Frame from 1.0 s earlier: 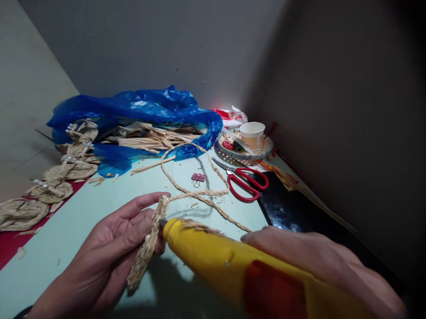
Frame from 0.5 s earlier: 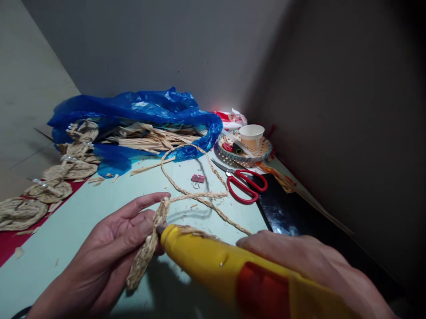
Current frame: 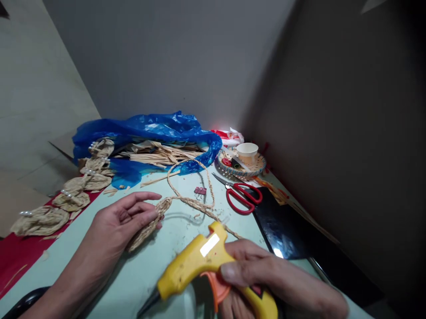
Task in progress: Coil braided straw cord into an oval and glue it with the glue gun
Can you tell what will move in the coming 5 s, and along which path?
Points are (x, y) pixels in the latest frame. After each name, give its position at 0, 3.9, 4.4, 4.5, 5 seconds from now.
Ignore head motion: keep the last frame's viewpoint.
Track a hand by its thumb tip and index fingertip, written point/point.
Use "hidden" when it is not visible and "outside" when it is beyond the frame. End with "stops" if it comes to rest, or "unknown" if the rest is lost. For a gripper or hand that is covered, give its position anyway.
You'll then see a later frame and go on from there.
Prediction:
yellow hot glue gun: (208, 257) (178, 295) stops
oval coil of braided straw cord: (149, 225) (175, 244) (171, 244) stops
right hand: (219, 272)/(227, 279) (207, 241)/(203, 257) (197, 236)/(191, 243) (197, 238)/(189, 237) (195, 240)/(186, 230)

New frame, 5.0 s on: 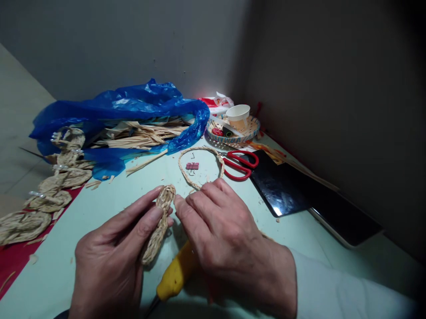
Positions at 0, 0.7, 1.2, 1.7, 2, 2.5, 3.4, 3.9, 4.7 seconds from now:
oval coil of braided straw cord: (158, 225) (160, 224) (161, 224) (163, 223) (162, 223) (165, 214) (172, 207) (169, 215) (176, 222)
left hand: (160, 209)/(161, 189) (160, 211)/(160, 191) (161, 204)/(151, 194) (165, 204)/(161, 192) (162, 203)/(153, 191) (164, 201)/(155, 192) (130, 184)/(131, 199) (126, 180)/(144, 196) (171, 214)/(170, 198)
right hand: (185, 214)/(176, 206) (185, 215)/(173, 203) (185, 218)/(175, 206) (188, 217)/(176, 211) (178, 222)/(170, 199) (182, 230)/(166, 195) (191, 212)/(167, 207) (188, 223)/(171, 228) (193, 225)/(179, 234)

